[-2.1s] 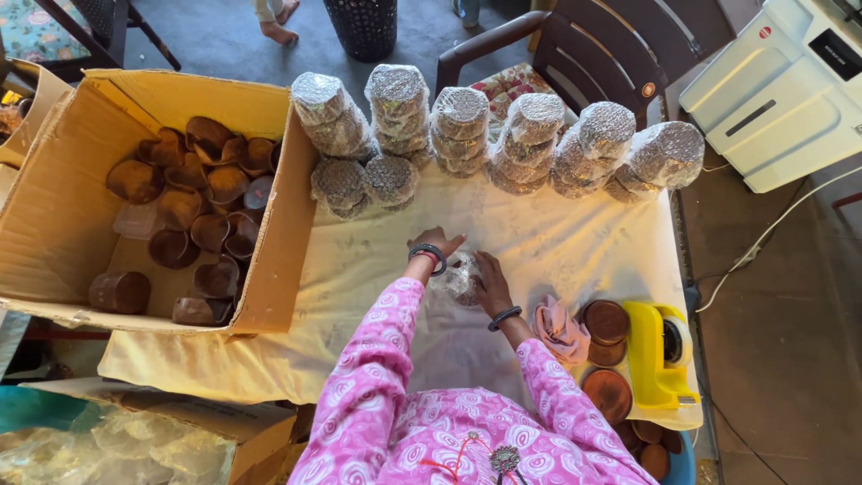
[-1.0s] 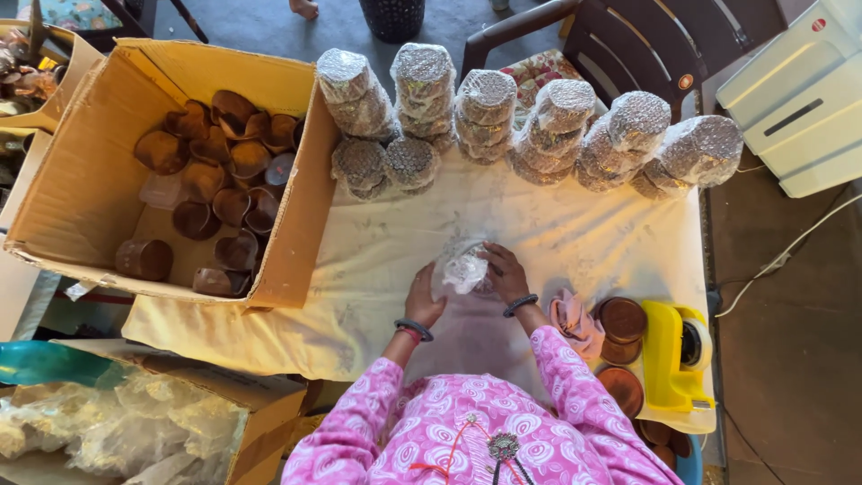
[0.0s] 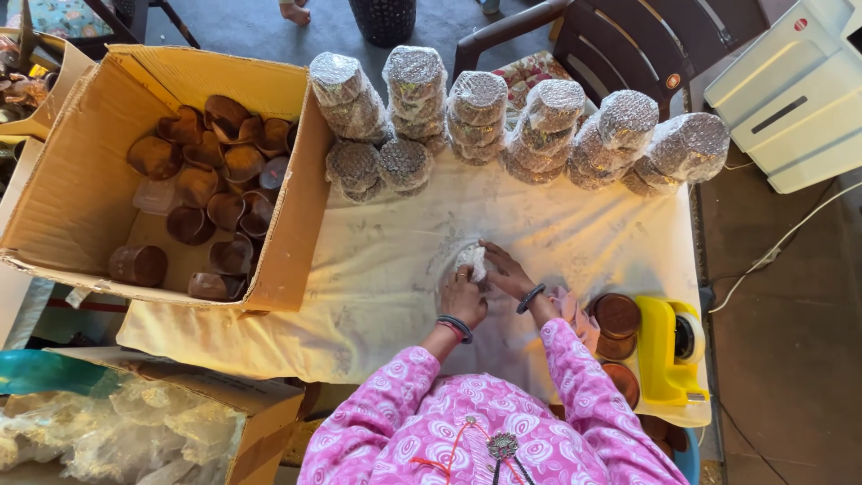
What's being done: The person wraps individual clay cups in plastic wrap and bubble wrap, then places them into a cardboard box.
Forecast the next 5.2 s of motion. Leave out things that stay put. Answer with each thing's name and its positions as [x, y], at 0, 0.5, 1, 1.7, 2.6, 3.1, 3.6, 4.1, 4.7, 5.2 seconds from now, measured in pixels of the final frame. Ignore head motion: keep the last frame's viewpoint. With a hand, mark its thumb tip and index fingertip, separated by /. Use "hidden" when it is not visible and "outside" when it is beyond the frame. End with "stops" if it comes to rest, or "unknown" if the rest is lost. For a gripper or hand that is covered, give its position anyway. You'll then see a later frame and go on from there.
left hand: [480, 299]/[478, 280] [475, 264]/[461, 237] [493, 281]/[469, 254] [494, 280]/[469, 248] [489, 286]/[483, 249] [492, 277]/[487, 247] [494, 283]/[489, 247] [495, 272]/[476, 238] [493, 279]/[474, 243] [494, 279]/[486, 242]
right hand: [490, 272]/[480, 250] [483, 272]/[480, 251] [498, 261]/[493, 237] [495, 260]/[498, 254] [498, 269]/[498, 257] [497, 265]/[504, 253] [494, 252]/[498, 255] [506, 267]/[510, 260] [486, 263]/[494, 247] [494, 251]/[511, 248]

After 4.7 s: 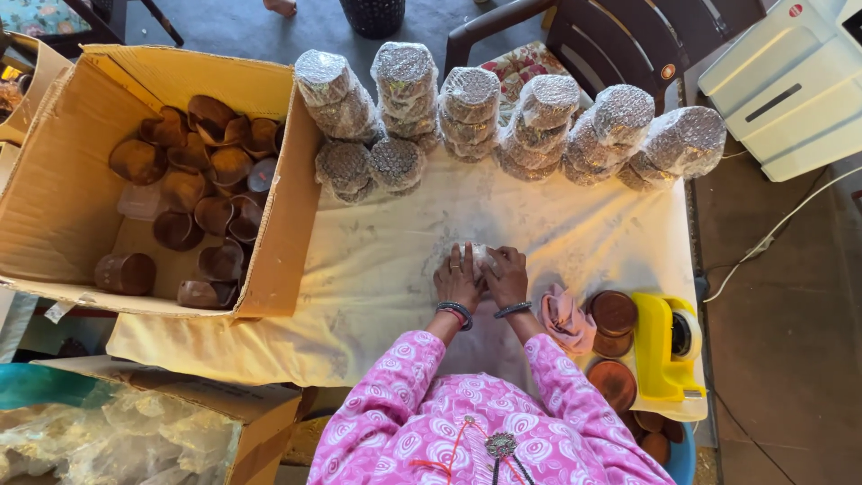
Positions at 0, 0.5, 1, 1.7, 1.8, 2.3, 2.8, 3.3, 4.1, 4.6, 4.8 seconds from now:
bubble-wrapped clay cup: [469, 268] [473, 264] [476, 263] [487, 266] [484, 264] [484, 262] [482, 264] [480, 262] [482, 261] [470, 261] [473, 256]
left hand: [488, 277]/[468, 241] [489, 277]/[480, 240] [487, 276]/[482, 243] [477, 272]/[468, 248] [477, 272]/[465, 247] [492, 276]/[489, 244] [486, 270]/[486, 243] [485, 269]/[491, 243] [490, 279]/[494, 252] [471, 274]/[480, 250] [478, 278]/[480, 253]
right hand: [480, 262]/[488, 246] [488, 249]/[505, 245] [497, 274]/[498, 263] [509, 266]/[511, 253] [506, 264]/[507, 250] [509, 263]/[509, 248] [502, 259]/[501, 251] [496, 253]/[505, 254] [497, 251]/[508, 250] [531, 310]/[530, 306] [592, 351]/[591, 352]

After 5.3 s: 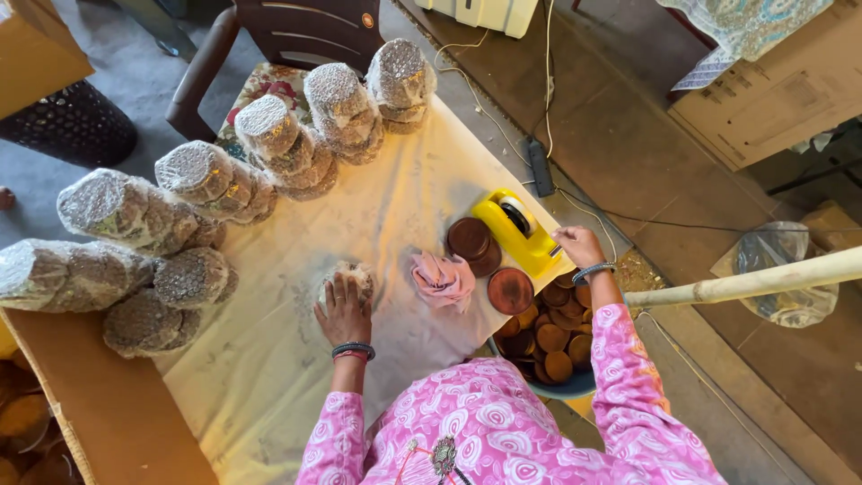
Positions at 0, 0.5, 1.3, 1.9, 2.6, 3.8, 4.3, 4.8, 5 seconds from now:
right hand: [554, 232]/[555, 231] [546, 239]/[550, 239] [570, 262]/[570, 269] [566, 270]/[576, 270] [339, 264]/[349, 263] [353, 272]/[372, 254] [386, 278]/[390, 258] [565, 232]/[564, 232] [565, 232]/[568, 229]

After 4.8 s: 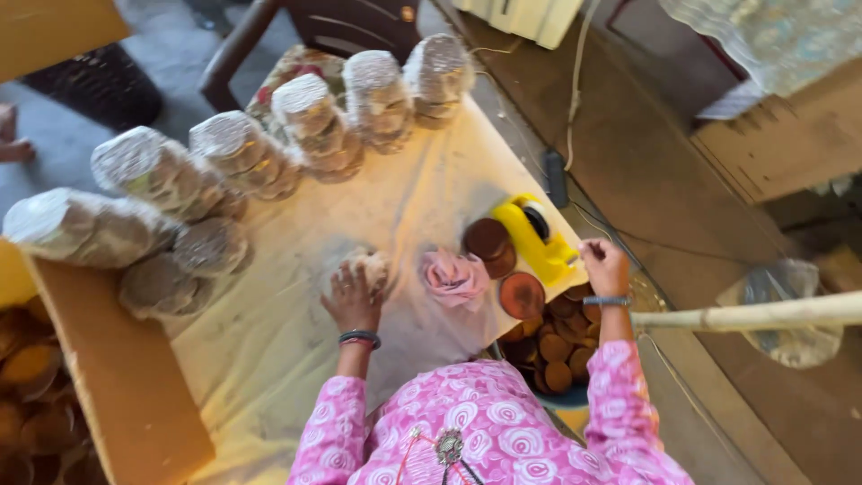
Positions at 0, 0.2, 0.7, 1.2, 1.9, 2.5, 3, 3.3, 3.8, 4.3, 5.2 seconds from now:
left hand: [381, 292]/[360, 263] [380, 294]/[358, 264] [377, 291]/[357, 262] [378, 292]/[357, 262] [385, 288]/[363, 259] [387, 287]/[364, 262] [384, 291]/[363, 260] [383, 289]/[360, 258] [350, 279]/[333, 266] [384, 286]/[371, 257] [382, 284]/[371, 258]
right hand: [581, 243]/[580, 244] [579, 245]/[581, 242] [567, 250]/[573, 248] [577, 269]/[574, 272] [390, 262]/[399, 256] [375, 258]/[385, 240] [377, 247]/[395, 259] [384, 247]/[396, 264] [402, 249]/[403, 256] [402, 277]/[385, 253] [400, 271]/[389, 252]

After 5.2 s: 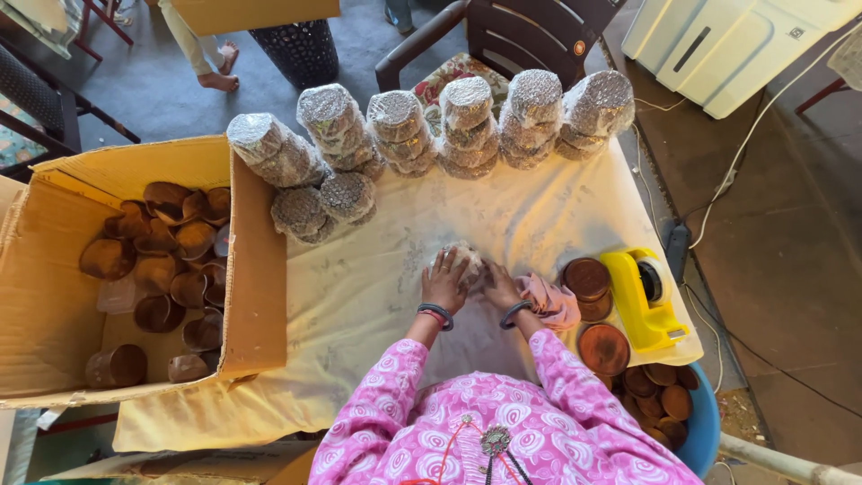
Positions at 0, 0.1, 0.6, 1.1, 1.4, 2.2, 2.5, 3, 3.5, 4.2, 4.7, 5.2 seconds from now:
bubble-wrapped clay cup: [458, 268] [462, 268] [453, 274] [438, 286] [449, 293] [448, 315] [444, 322] [429, 295] [426, 238] [411, 195] [406, 201] [403, 202]
left hand: [468, 282]/[466, 255] [469, 280]/[465, 254] [432, 262]/[430, 262] [404, 266]/[437, 257] [412, 270]/[449, 257] [429, 313]/[434, 315] [423, 315]/[430, 317] [414, 289]/[425, 287] [392, 288]/[406, 289] [395, 310]/[408, 311] stops
right hand: [485, 278]/[482, 256] [486, 285]/[480, 259] [480, 283]/[476, 260] [469, 284]/[476, 259] [459, 305]/[464, 278] [475, 303]/[471, 298] [463, 315]/[463, 318] [454, 294]/[454, 295] [453, 240]/[456, 245] [438, 200]/[441, 205] [433, 202]/[436, 204] [429, 196]/[444, 188]

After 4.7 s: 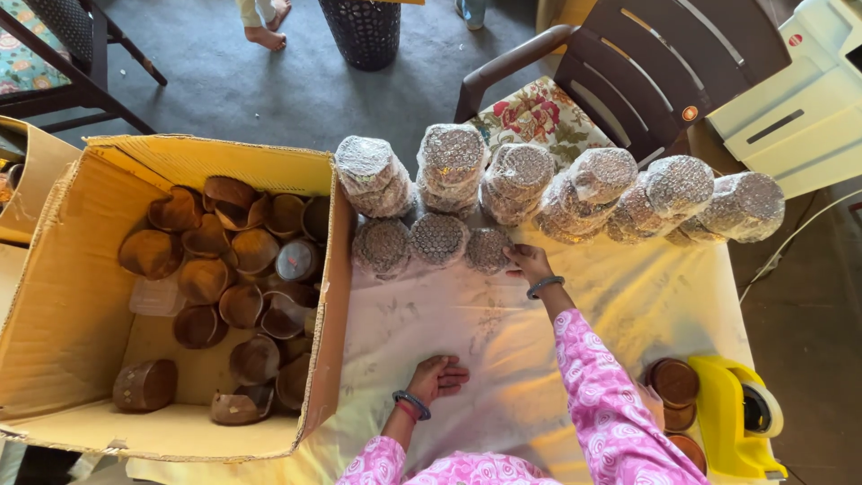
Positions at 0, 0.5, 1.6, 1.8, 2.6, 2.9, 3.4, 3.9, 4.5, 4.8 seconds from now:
pink cloth: [651, 404] [651, 404] [651, 404] [625, 425] [610, 403] [611, 395] [619, 385] [611, 384] [610, 380] [610, 376]
left hand: [445, 356]/[456, 359] [445, 356]/[457, 360] [449, 350]/[459, 352] [456, 360]/[464, 359] [421, 415]/[420, 392] [295, 425]/[289, 396] [219, 357]/[212, 344] [315, 295]/[302, 264] [227, 310]/[213, 312] [263, 305]/[248, 315]
right hand: [506, 248]/[505, 249] [507, 244]/[521, 236] [561, 351]/[583, 328] [589, 415]/[608, 384] [567, 383]/[579, 354] [583, 372]/[588, 353] [592, 362]/[606, 351] [589, 366]/[604, 358] [591, 363]/[607, 355] [591, 361]/[607, 351]

